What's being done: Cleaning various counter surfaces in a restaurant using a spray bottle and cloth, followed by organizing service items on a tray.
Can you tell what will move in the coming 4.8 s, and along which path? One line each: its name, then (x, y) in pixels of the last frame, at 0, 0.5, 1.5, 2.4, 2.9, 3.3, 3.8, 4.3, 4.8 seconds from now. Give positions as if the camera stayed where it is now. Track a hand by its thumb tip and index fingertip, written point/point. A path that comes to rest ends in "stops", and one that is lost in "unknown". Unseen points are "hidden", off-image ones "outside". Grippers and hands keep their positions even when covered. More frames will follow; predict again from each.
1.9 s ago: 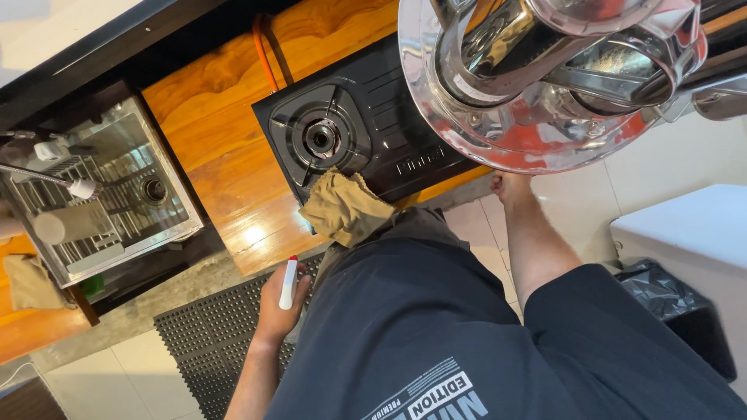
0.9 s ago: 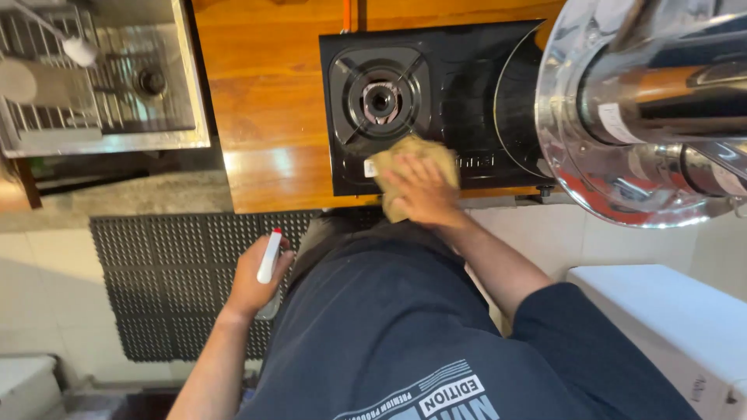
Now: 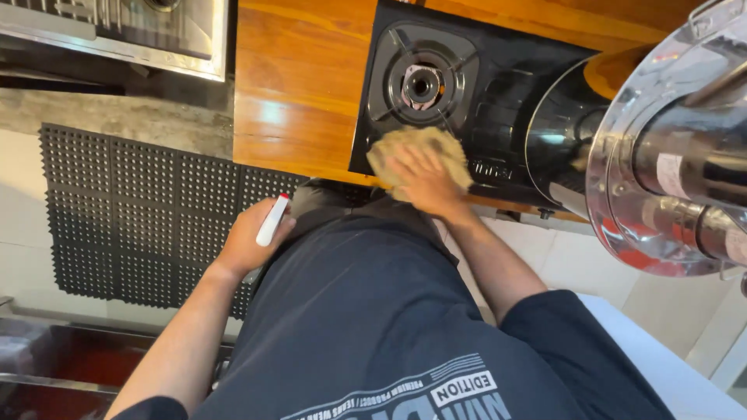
white spray bottle with red nozzle: (273, 222) (298, 219) (197, 242) (186, 90) (109, 190) (61, 202) (84, 199) (101, 199) (102, 195)
tan cleaning cloth: (418, 161) (508, 204) (371, 271) (345, 223) (275, 149) (268, 115) outside outside outside
left hand: (298, 221)/(290, 209) (319, 218)/(314, 209) (211, 242)/(208, 242) (216, 90)/(212, 78) (133, 193)/(136, 183) (86, 200)/(91, 193) (109, 194)/(114, 187) (123, 195)/(129, 192) (125, 194)/(129, 186)
right hand: (400, 188)/(386, 157) (495, 227)/(496, 203) (383, 290)/(373, 266) (365, 243)/(352, 214) (253, 177)/(262, 145) (237, 126)/(246, 96) outside outside outside

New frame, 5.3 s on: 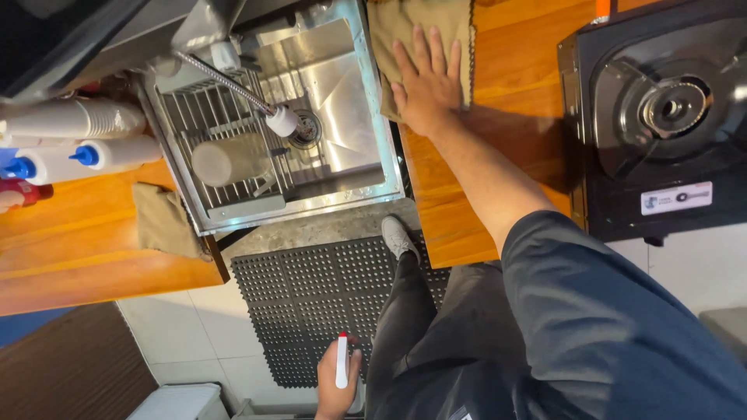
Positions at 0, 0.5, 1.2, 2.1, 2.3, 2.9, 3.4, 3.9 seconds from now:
white spray bottle with red nozzle: (343, 363) (345, 372) (392, 358) (387, 376) (376, 373) (375, 389) (369, 403) (390, 412)
tan cleaning cloth: (423, 56) (440, 184) (586, 253) (522, 247) (585, 256) (517, 232) (516, 58) (449, 40)
left hand: (356, 350)/(357, 344) (360, 363)/(361, 353) (410, 354)/(407, 338) (405, 372)/(402, 355) (395, 369)/(391, 350) (391, 382)/(391, 366) (383, 389)/(379, 376) (406, 399)/(403, 388)
right hand: (390, 82)/(395, 40) (410, 212)/(413, 176) (588, 273)/(575, 249) (511, 268)/(503, 248) (597, 280)/(568, 248) (501, 254)/(501, 217) (471, 84)/(500, 27) (404, 72)/(418, 13)

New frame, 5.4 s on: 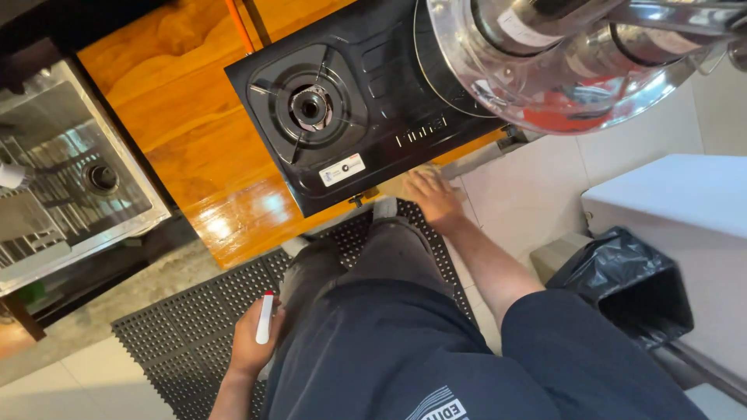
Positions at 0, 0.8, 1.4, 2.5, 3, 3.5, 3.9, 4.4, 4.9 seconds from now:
white spray bottle with red nozzle: (265, 318) (275, 337) (331, 325) (435, 312) (439, 315) (443, 318) (434, 330) (378, 406) outside
tan cleaning cloth: (411, 184) (398, 198) (457, 156) (582, 106) (587, 106) (591, 107) (594, 107) (483, 248) (326, 328)
left hand: (281, 312)/(279, 303) (289, 329)/(286, 319) (345, 318)/(337, 308) (450, 299)/(442, 299) unknown
right hand: (442, 203)/(403, 181) (385, 214)/(370, 202) (480, 181)/(451, 158) (586, 94)/(592, 61) (570, 55)/(566, 23) (581, 85)/(571, 60) (594, 119)/(577, 93) (481, 257)/(475, 238) (316, 314)/(300, 310)

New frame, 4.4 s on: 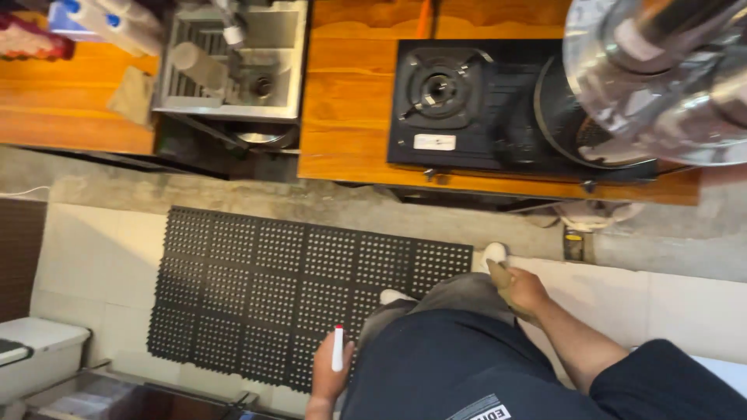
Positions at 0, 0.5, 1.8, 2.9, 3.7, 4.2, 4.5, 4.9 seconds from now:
white spray bottle with red nozzle: (337, 349) (232, 362) outside outside outside outside outside (25, 158)
tan cleaning cloth: (503, 281) (348, 237) (139, 166) (121, 131) (146, 143) (267, 200) (192, 226) (237, 227)
tan cleaning cloth: (133, 96) (133, 96) (133, 96) (136, 96) (194, 135) (324, 143) stops
left hand: (351, 343)/(347, 338) (238, 346)/(241, 338) outside outside outside (4, 152)/(14, 151) outside/(8, 147) (36, 139)/(45, 144)
right hand: (497, 285)/(499, 271) (349, 218)/(338, 213) (119, 128)/(143, 141) (123, 108)/(131, 109) (143, 122)/(163, 116) (280, 175)/(294, 186) (194, 207)/(196, 224) (232, 210)/(250, 213)

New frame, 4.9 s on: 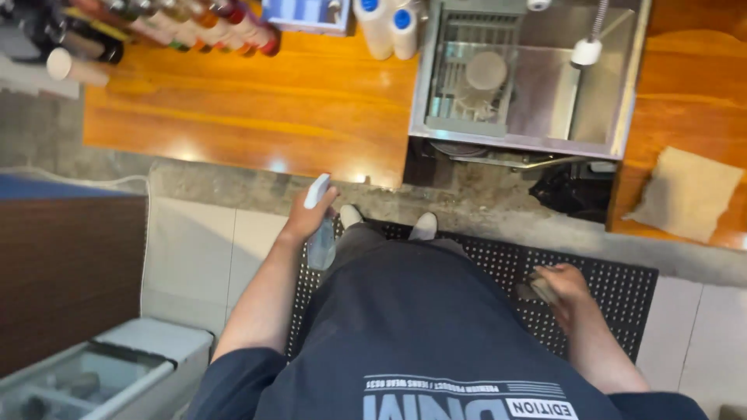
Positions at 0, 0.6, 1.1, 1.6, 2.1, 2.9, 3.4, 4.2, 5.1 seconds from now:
white spray bottle with red nozzle: (319, 213) (302, 208) (260, 222) (203, 226) (130, 205) (79, 185) (66, 199) outside (10, 165)
tan cleaning cloth: (542, 289) (530, 279) (538, 280) (490, 272) (388, 277) (245, 160) (117, 187) (47, 163) (196, 108)
left hand: (336, 190)/(333, 192) (315, 190)/(314, 193) (262, 199)/(262, 203) (202, 201)/(205, 209) (125, 182)/(129, 186) (89, 180)/(88, 171) (77, 195)/(74, 188) outside (17, 165)/(28, 159)
right hand: (537, 269)/(547, 270) (514, 256)/(529, 257) (522, 265)/(531, 271) (474, 257)/(482, 263) (378, 266)/(394, 276) (243, 158)/(245, 149) (138, 166)/(146, 164) (96, 156)/(96, 143) (189, 130)/(205, 113)

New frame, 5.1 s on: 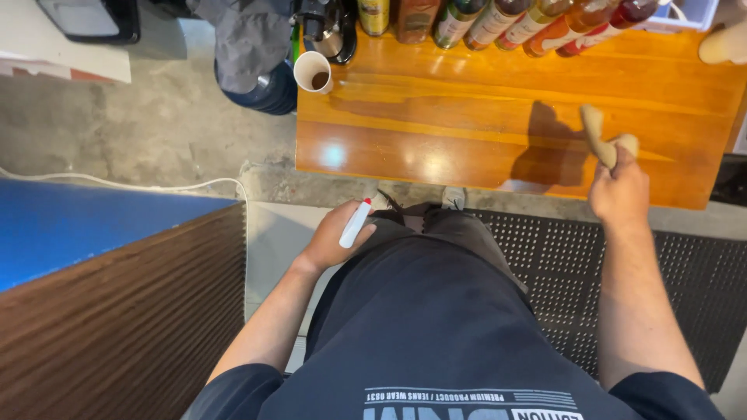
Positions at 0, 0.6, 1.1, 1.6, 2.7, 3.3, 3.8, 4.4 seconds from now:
white spray bottle with red nozzle: (355, 224) (301, 291) (290, 320) (291, 327) (305, 328) (307, 325) (332, 300) (403, 269)
tan cleaning cloth: (605, 138) (483, 130) (437, 100) (374, 80) (385, 69) (387, 69) (433, 90) (582, 98)
left hand: (372, 225)/(371, 214) (318, 284)/(313, 275) (305, 306)/(303, 299) (305, 313)/(302, 306) (318, 312)/(315, 305) (321, 310)/(317, 303) (346, 290)/(343, 281) (419, 263)/(413, 256)
right hand: (600, 168)/(610, 143) (458, 143)/(473, 114) (402, 106)/(417, 71) (354, 90)/(363, 53) (366, 78)/(368, 42) (365, 82)/(372, 40) (416, 110)/(412, 78) (556, 111)/(572, 76)

